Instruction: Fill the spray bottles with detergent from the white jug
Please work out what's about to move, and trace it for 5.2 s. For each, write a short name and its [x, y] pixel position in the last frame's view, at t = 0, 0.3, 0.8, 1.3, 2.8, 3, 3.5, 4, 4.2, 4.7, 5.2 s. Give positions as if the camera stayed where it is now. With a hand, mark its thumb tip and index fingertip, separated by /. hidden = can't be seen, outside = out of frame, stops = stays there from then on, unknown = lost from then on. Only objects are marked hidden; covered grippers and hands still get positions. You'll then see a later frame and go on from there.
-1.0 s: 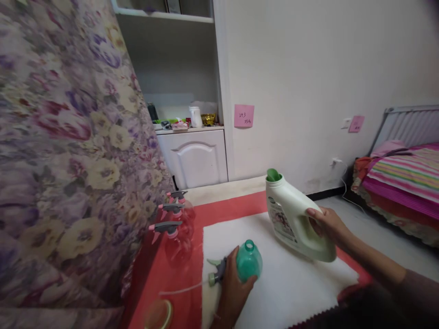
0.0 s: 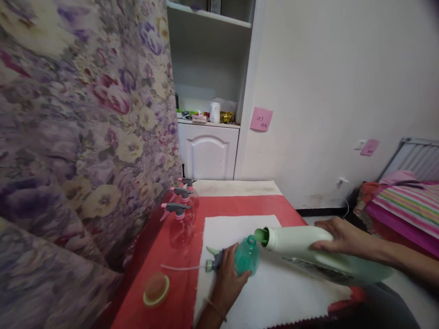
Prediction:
white detergent jug: [321, 253] [322, 252] [324, 250] [325, 247] stops
right hand: [313, 245]/[320, 243] [312, 245]/[318, 242] [310, 241]/[313, 234] [308, 239]/[312, 231] [306, 237]/[316, 230] stops

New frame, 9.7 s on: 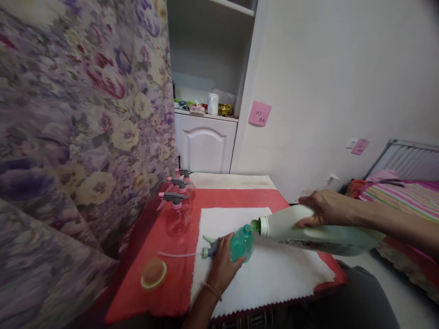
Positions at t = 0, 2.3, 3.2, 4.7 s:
white detergent jug: [318, 230] hidden [262, 203] [262, 203]
green spray bottle body: [242, 244] [242, 244] [243, 243] [259, 255]
grey and green spray head: [212, 247] [212, 247] [212, 247] [226, 227]
left hand: [240, 259]/[235, 234] [239, 260]/[234, 234] [228, 252]/[228, 237] [224, 238]/[223, 228]

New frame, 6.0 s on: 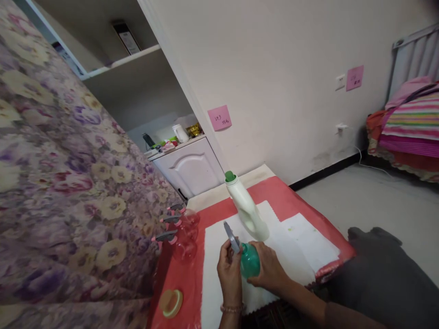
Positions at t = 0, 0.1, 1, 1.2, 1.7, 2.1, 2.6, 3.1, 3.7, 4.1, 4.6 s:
left hand: [240, 246]/[234, 240] [242, 248]/[236, 241] [244, 251]/[240, 243] [244, 253]/[239, 244] [234, 257]/[234, 250] [241, 245]/[241, 246] [239, 245]/[240, 245] [239, 246]/[241, 245] [240, 248]/[239, 248] [238, 248]/[240, 247] [239, 246]/[241, 250]
right hand: [253, 279]/[249, 247] [253, 279]/[249, 247] [252, 264]/[247, 242] [249, 252]/[239, 240] [246, 256]/[240, 252] [242, 254]/[244, 251] [241, 255]/[241, 250] [242, 253]/[242, 249] [243, 256]/[243, 249] [243, 255]/[240, 251] [243, 255]/[243, 250]

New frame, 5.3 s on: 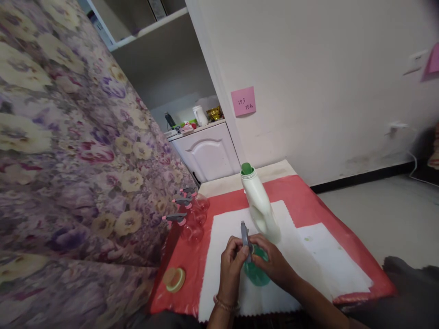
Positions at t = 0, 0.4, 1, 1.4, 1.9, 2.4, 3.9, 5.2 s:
grey and green spray head: [245, 239] [245, 238] [245, 238] [245, 238] [246, 239] [245, 236] [248, 237] [257, 236]
left hand: [247, 248]/[248, 251] [248, 247]/[249, 251] [247, 248]/[249, 251] [248, 248]/[249, 250] [248, 247]/[249, 252] [247, 245]/[249, 248] [239, 248]/[247, 244] [222, 267]/[225, 265]
right hand: [250, 258]/[248, 248] [250, 258]/[247, 248] [250, 259]/[249, 247] [251, 257]/[249, 247] [251, 256]/[250, 249] [251, 256]/[251, 243] [261, 270]/[261, 248] [263, 279]/[264, 243]

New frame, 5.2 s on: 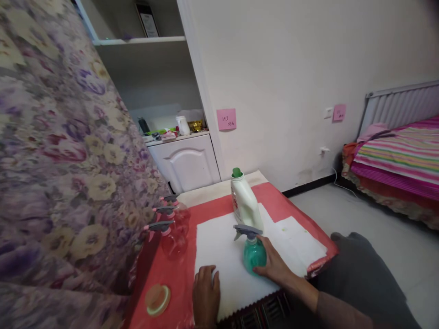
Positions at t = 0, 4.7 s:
green spray bottle body: [254, 257] [270, 184]
grey and green spray head: [248, 232] [268, 171]
pink spray bottle: [172, 241] [189, 241]
left hand: [215, 272]/[217, 270] [205, 242]/[188, 238]
right hand: [256, 269]/[255, 237] [271, 310]/[258, 296]

